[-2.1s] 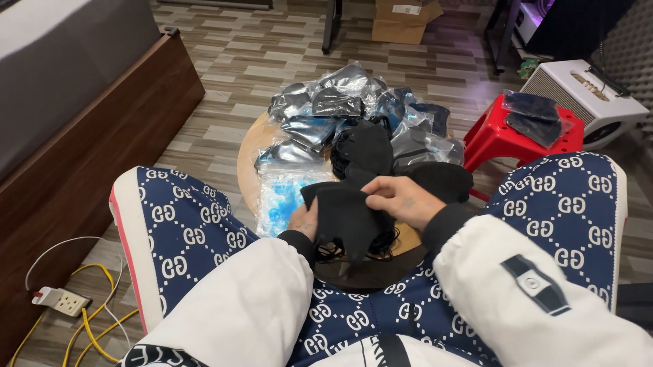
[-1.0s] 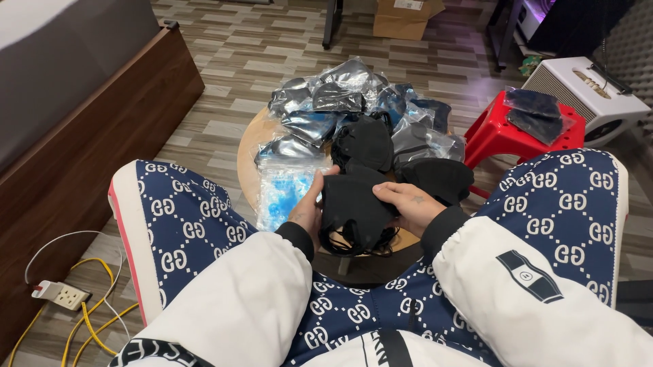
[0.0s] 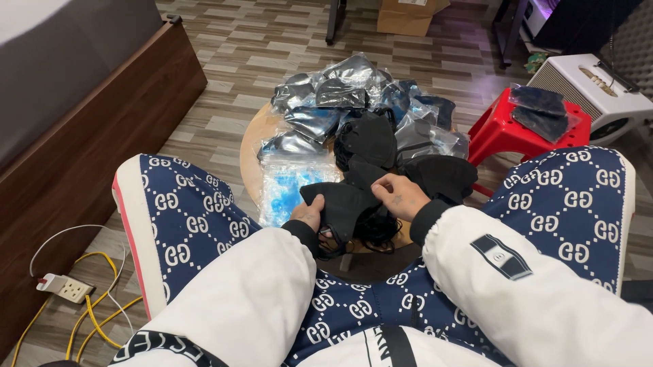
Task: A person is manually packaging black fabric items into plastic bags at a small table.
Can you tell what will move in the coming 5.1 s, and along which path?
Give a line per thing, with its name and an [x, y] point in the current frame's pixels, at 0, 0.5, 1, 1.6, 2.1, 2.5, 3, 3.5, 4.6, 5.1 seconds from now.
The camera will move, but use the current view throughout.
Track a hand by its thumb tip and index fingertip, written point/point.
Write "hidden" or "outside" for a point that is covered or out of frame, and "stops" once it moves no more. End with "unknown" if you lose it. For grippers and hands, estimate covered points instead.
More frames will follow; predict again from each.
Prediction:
stack of black fabric masks: [337, 207] [326, 203] [326, 204] [317, 197] [341, 207] [352, 208] [354, 202] [353, 201] [337, 204] [338, 205]
black fabric mask: [364, 176] [369, 181] [368, 183] [378, 179] [355, 203] [355, 205] hidden hidden hidden hidden
left hand: [326, 194]/[315, 201] [310, 191]/[300, 200] [312, 193]/[300, 201] [297, 192]/[291, 200] [346, 185]/[337, 191] [347, 166]/[340, 197] [328, 164]/[341, 174] [323, 164]/[343, 164] [326, 192]/[308, 199] [324, 194]/[306, 200]
right hand: [373, 186]/[374, 188] [372, 201]/[374, 194] [373, 201]/[373, 197] [399, 174]/[399, 159] [367, 190]/[365, 181] [373, 192]/[378, 186] [375, 179]/[371, 190] [372, 181]/[366, 192] [376, 191]/[377, 187] [376, 197]/[387, 171]

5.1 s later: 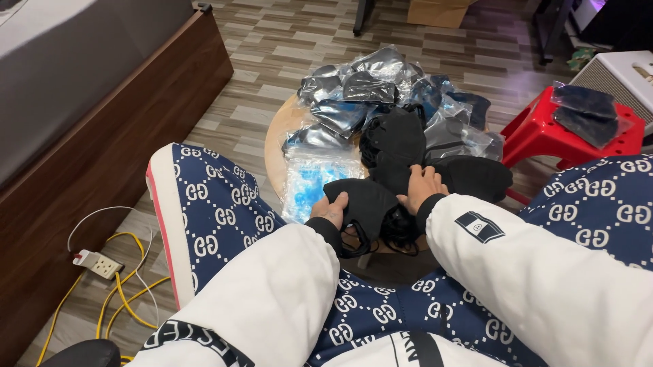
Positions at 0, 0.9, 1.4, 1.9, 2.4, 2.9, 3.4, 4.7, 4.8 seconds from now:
stack of black fabric masks: [360, 204] [360, 204] [359, 202] [356, 204] [343, 195] [369, 208] [382, 212] [364, 206] [359, 204]
black fabric mask: [392, 177] [393, 178] [405, 177] [410, 186] [421, 171] [386, 207] [386, 210] hidden hidden
left hand: [347, 192]/[328, 196] [342, 193]/[323, 198] [342, 193]/[325, 196] [347, 192]/[328, 196] [327, 188]/[319, 191] [374, 186]/[360, 186] [377, 183]/[362, 194] [355, 196]/[342, 201] [348, 193]/[334, 199]
right hand: [400, 198]/[413, 171] [402, 199]/[418, 171] [421, 183]/[429, 171] [431, 184]/[432, 170] [448, 158]/[441, 154] [403, 194]/[405, 188] [409, 190]/[413, 187] [403, 182]/[403, 191] [406, 190]/[406, 191]

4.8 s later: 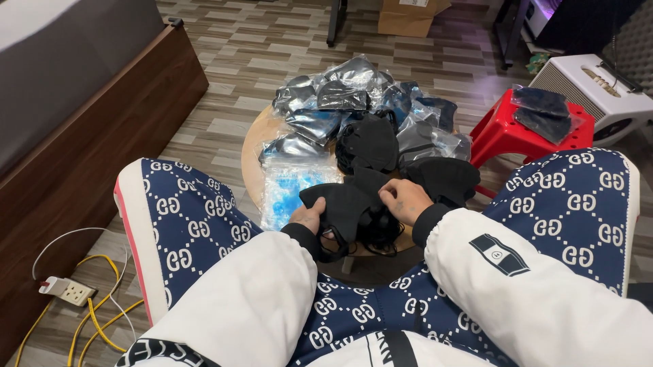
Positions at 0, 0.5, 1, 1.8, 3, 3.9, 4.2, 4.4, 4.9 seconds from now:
stack of black fabric masks: [338, 208] [331, 206] [332, 207] [328, 200] [362, 211] [362, 214] [370, 203] [367, 195] [383, 184]
black fabric mask: [368, 182] [368, 182] [377, 189] [374, 192] [367, 208] hidden hidden hidden hidden
left hand: [326, 198]/[313, 204] [318, 195]/[305, 202] [321, 196]/[307, 202] [320, 190]/[312, 198] [350, 181]/[343, 197] [342, 184]/[344, 182] [349, 196]/[345, 194] [347, 193]/[342, 192] [324, 204]/[308, 199]
right hand: [381, 191]/[381, 192] [382, 207]/[383, 201] [392, 194]/[406, 177] [386, 179]/[381, 180] [375, 188]/[374, 197] [371, 187]/[372, 206] [380, 173]/[382, 185] [368, 191]/[371, 188] [390, 182]/[398, 180]

